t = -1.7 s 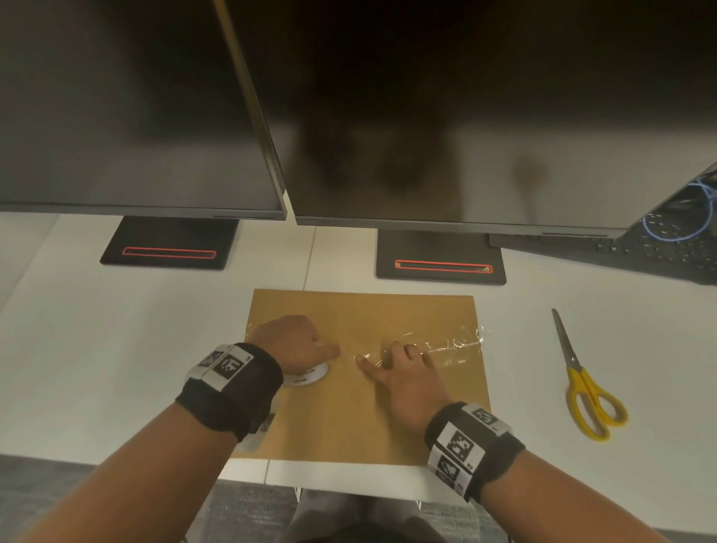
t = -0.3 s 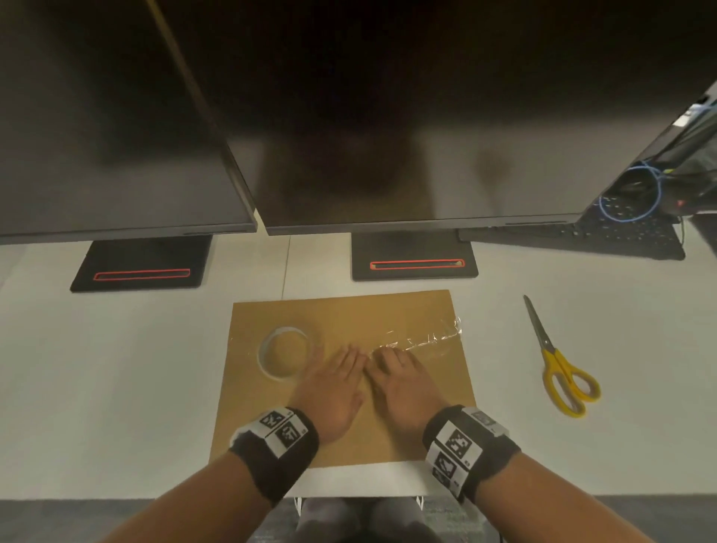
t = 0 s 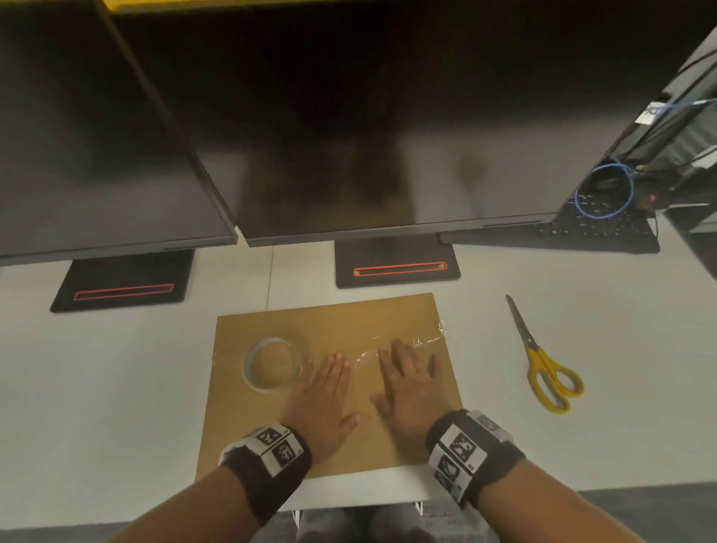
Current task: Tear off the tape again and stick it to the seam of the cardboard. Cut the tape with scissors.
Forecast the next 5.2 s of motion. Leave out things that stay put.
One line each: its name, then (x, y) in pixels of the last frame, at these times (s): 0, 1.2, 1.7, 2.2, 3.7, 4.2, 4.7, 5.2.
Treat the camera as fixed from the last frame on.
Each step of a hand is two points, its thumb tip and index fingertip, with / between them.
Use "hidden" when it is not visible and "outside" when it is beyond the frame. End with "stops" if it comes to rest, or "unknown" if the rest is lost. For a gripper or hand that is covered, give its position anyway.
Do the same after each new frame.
yellow-handled scissors: (539, 357) (536, 346) (539, 357) (484, 321) (381, 380) (380, 383) stops
left hand: (363, 410)/(350, 358) (390, 371)/(397, 335) (423, 369)/(417, 329) (342, 361)/(321, 335) (312, 367)/(312, 372) (312, 369)/(316, 372) stops
right hand: (372, 392)/(382, 350) (516, 351)/(522, 330) (547, 372)/(539, 352) (480, 332)/(481, 319) (430, 417)/(388, 398) (401, 381)/(365, 369) (398, 378)/(362, 367) (409, 412)/(374, 395)

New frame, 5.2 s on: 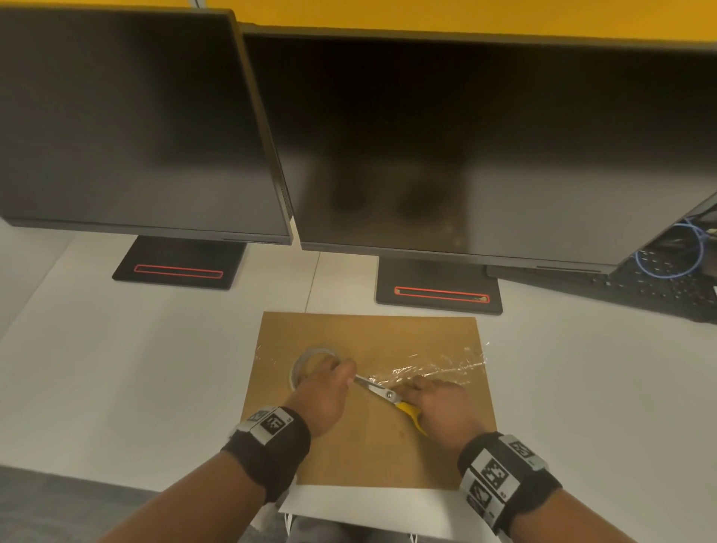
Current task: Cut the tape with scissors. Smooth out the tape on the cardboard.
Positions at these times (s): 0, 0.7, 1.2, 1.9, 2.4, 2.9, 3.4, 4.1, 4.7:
roll of clear tape: (316, 369) (218, 360) (198, 375) stops
yellow-handled scissors: (402, 403) (377, 382) (375, 382) (485, 387) (527, 413) (522, 419) stops
left hand: (344, 379)/(349, 384) (238, 375)/(249, 340) (237, 376)/(221, 381) (406, 393)/(415, 356) (439, 409)/(438, 360) (439, 410)/(438, 361) (412, 400)/(415, 358) (381, 430)/(384, 374) (361, 423)/(372, 371)
right hand: (432, 442)/(398, 417) (378, 391)/(370, 365) (377, 394)/(368, 362) (477, 412)/(497, 370) (544, 436)/(530, 409) (539, 438)/(529, 421) (481, 425)/(474, 403) (384, 414)/(434, 353) (404, 386)/(443, 347)

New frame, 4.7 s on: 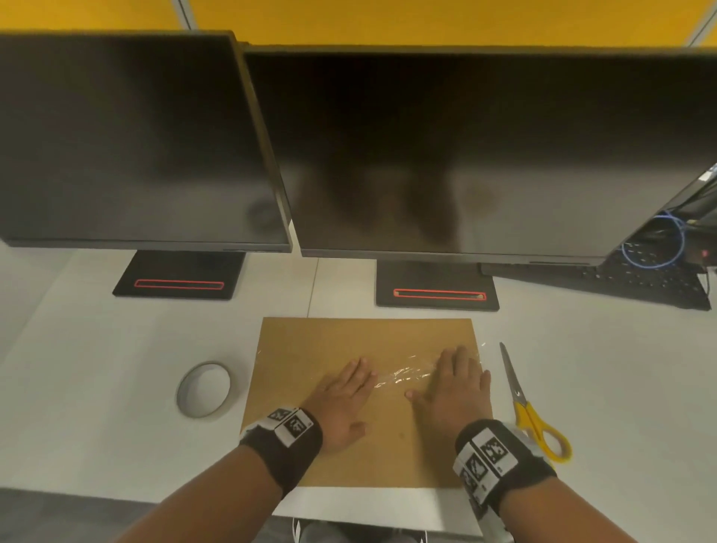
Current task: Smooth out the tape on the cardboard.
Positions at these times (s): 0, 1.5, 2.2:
left hand: (368, 424)/(376, 372) (329, 417)/(293, 344) (355, 396)/(334, 337)
right hand: (409, 384)/(444, 345) (355, 423)/(354, 368) (392, 386)/(396, 343)

